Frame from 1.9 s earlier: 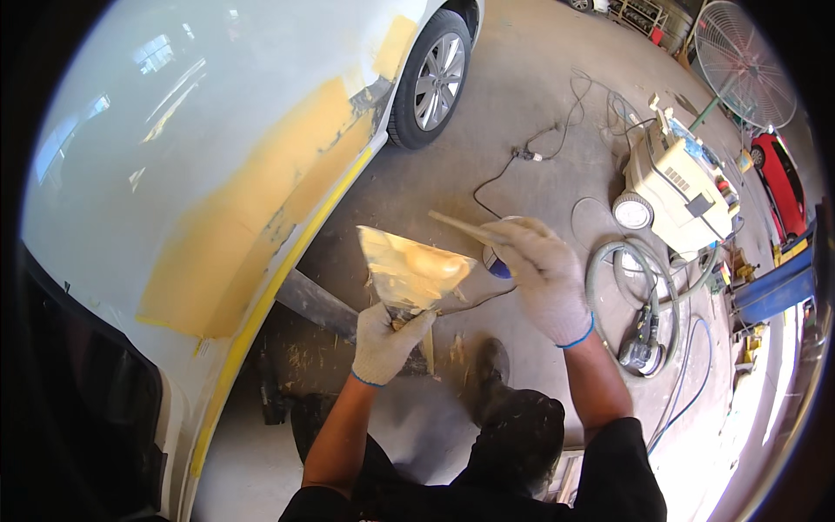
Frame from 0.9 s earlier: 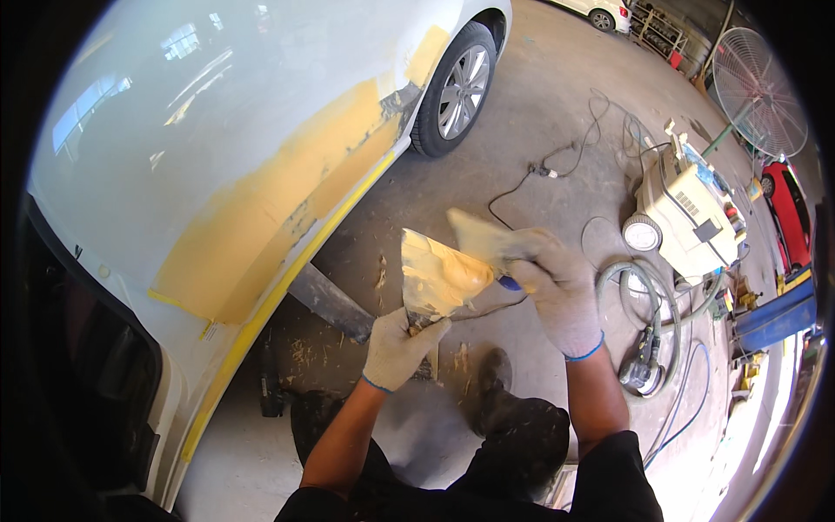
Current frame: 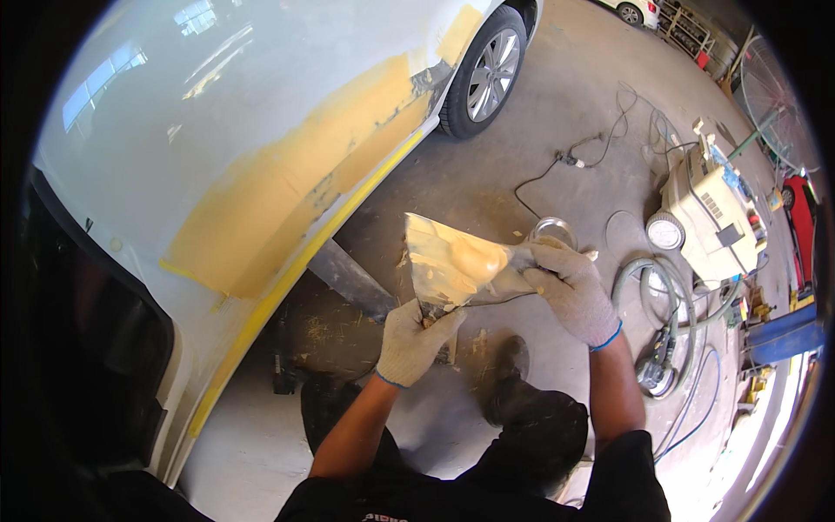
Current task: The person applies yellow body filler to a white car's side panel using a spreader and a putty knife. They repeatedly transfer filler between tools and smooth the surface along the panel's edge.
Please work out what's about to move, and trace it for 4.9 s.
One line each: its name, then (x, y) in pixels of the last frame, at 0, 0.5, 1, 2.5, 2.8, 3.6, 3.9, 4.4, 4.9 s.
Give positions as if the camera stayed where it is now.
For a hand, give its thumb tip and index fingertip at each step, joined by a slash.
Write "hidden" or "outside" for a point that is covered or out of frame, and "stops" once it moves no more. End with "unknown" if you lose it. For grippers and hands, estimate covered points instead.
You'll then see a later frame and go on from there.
triangular putty knife with handle: (449, 268) (463, 298) (446, 275) (373, 366) (377, 371) (230, 359) (227, 356) stops
rectangular filler spreader: (513, 271) (536, 245) (508, 291) (450, 260) (434, 261) (178, 283) (186, 287) (197, 292) (196, 295)
left hand: (460, 312)/(456, 309) (466, 344)/(462, 344) (464, 339)/(465, 329) (397, 373)/(391, 384) (395, 378)/(391, 386) (252, 358)/(260, 360) stops
right hand: (537, 269)/(521, 252) (556, 248)/(541, 208) (515, 281)/(492, 248) (461, 257)/(459, 252) (448, 260)/(446, 258) (181, 280)/(183, 279) (187, 285)/(190, 285) (199, 290)/(203, 292) (195, 290)/(200, 291)

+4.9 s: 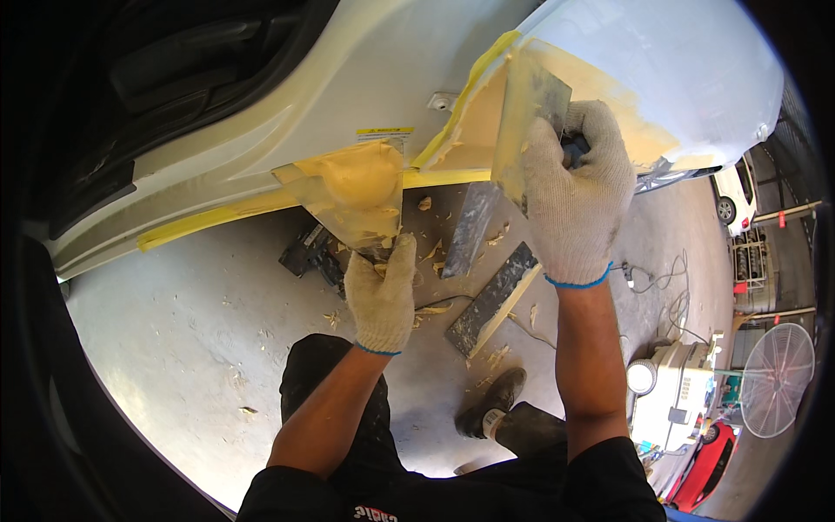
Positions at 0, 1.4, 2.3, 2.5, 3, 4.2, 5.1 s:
triangular putty knife with handle: (352, 196) (355, 194) (430, 236) (448, 246) (434, 269) (361, 311) (501, 299)
rectangular filler spreader: (528, 124) (461, 186) (548, 226) (531, 259) (568, 286) (526, 249) (616, 157)
left hand: (403, 236)/(399, 243) (401, 238)/(394, 248) (442, 280)/(441, 273) (457, 288)/(455, 280) (451, 309)/(449, 312) (375, 333)/(362, 340) (612, 167)/(584, 181)
right hand: (544, 122)/(552, 134) (465, 202)/(472, 205) (558, 261)/(564, 260) (561, 298)/(562, 287) (594, 286)/(588, 267) (541, 249)/(534, 234) (618, 182)/(623, 168)

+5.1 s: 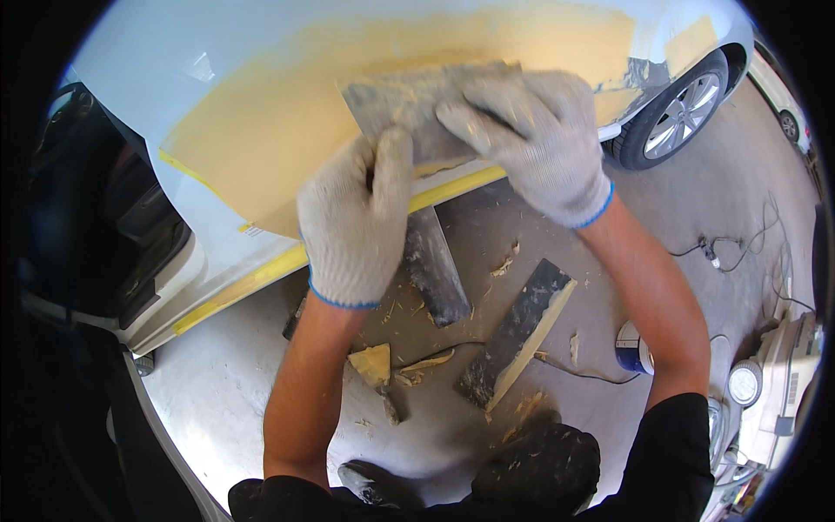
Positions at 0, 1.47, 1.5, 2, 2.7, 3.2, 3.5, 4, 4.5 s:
rectangular filler spreader: (420, 112) (429, 110) (429, 111) (440, 274) (409, 286) (396, 261) (396, 242) (393, 218) (376, 212)
left hand: (397, 137)/(382, 184) (380, 108)/(377, 168) (376, 103)/(375, 166) (433, 269)/(431, 294) (418, 291)/(414, 321) (367, 331)/(377, 349) (372, 340)/(378, 348) (321, 411)/(331, 414) (341, 428)/(348, 430)
right hand: (488, 141)/(450, 118) (494, 142)/(440, 118) (495, 148)/(441, 124) (473, 303)/(461, 278) (413, 301)/(414, 284) (404, 271)/(404, 254) (402, 248)/(402, 228) (389, 217)/(397, 197) (363, 234)/(374, 214)

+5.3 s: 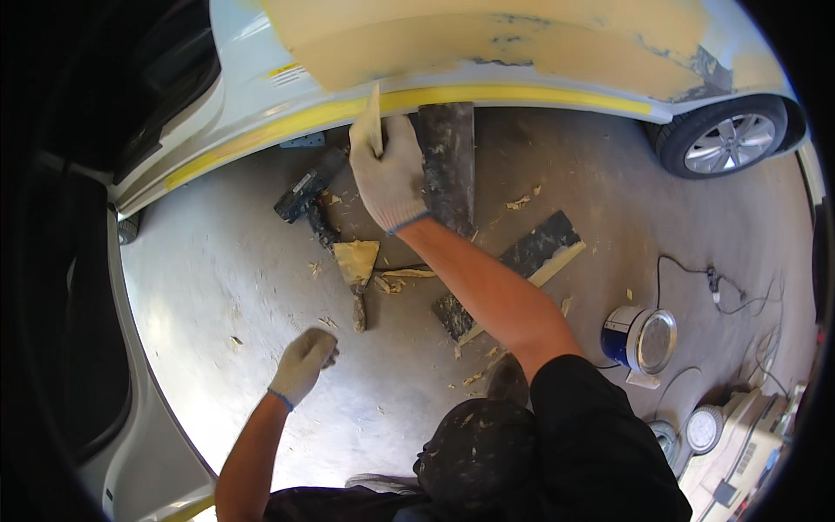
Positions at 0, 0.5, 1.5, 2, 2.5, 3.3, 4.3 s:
triangular putty knife with handle: (356, 264) (356, 264) (356, 264) (356, 264) (344, 257) (301, 231) (325, 239)
rectangular filler spreader: (374, 120) (326, 246) (285, 285) (415, 280) (457, 233) (322, 216) (414, 214)
white car front door: (85, 339) (85, 339) (89, 393) (101, 235) (173, 54) stops
left hand: (331, 340)/(336, 346) (286, 494)/(290, 493) (188, 475)/(185, 460) (224, 345)/(222, 326) (359, 295)/(356, 291) (337, 295)/(332, 281) (339, 261)/(332, 261)
right hand: (363, 143)/(376, 140) (339, 255)/(328, 234) (299, 293)/(299, 278) (426, 281)/(426, 273) (469, 232)/(462, 220) (357, 239)/(315, 218) (431, 214)/(416, 197)

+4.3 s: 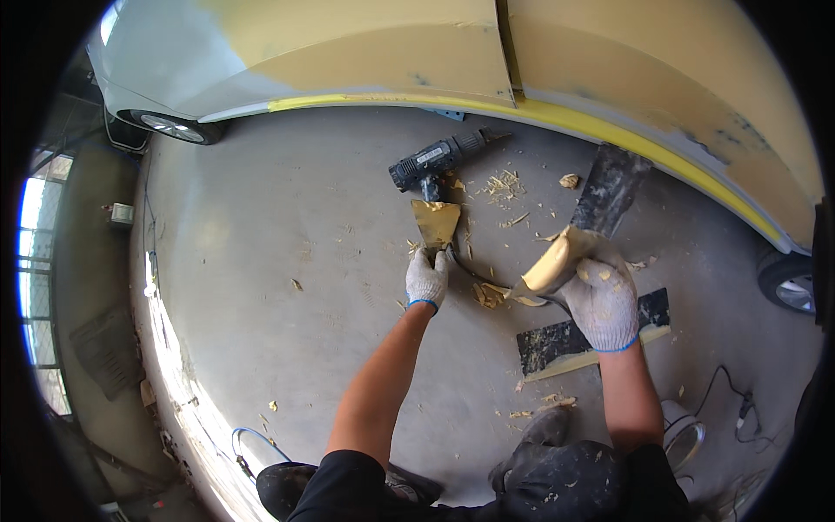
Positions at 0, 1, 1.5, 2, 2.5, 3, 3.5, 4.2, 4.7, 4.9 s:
rectangular filler spreader: (561, 261) (541, 268) (413, 199) (322, 39) (390, 24) outside outside (423, 20) (254, 70) (253, 70)
left hand: (443, 253)/(434, 249) (408, 48)/outside (345, 65)/(378, 49) outside unknown
right hand: (578, 270)/(569, 243) (579, 276)/(561, 232) (422, 228)/(462, 171) (336, 77)/(330, 27) (354, 58)/(341, 28) (350, 30)/outside (365, 31)/outside (392, 54)/(376, 24) (278, 111)/(277, 63) (281, 114)/(278, 80)

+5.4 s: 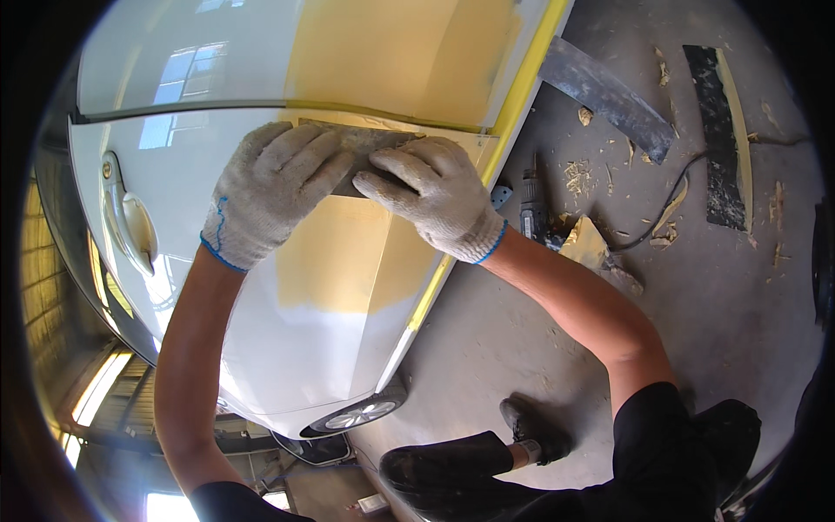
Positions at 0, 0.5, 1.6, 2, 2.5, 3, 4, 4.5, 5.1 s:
rectangular filler spreader: (357, 154) (355, 147) (353, 163) (353, 151) (352, 142) (354, 144) (338, 295) (335, 300) (355, 148)
left hand: (320, 180)/(344, 153) (327, 164)/(343, 142) (329, 184)/(347, 155) (327, 171)/(346, 143) (325, 163)/(350, 133) (322, 168)/(347, 138) (323, 311)/(331, 296) (315, 318)/(326, 301) (334, 172)/(350, 139)
right hand: (393, 196)/(364, 181) (381, 186)/(362, 168) (380, 200)/(363, 185) (381, 187)/(360, 172) (380, 176)/(363, 164) (375, 180)/(358, 169) (356, 317)/(343, 311) (361, 323)/(343, 318) (390, 178)/(360, 166)

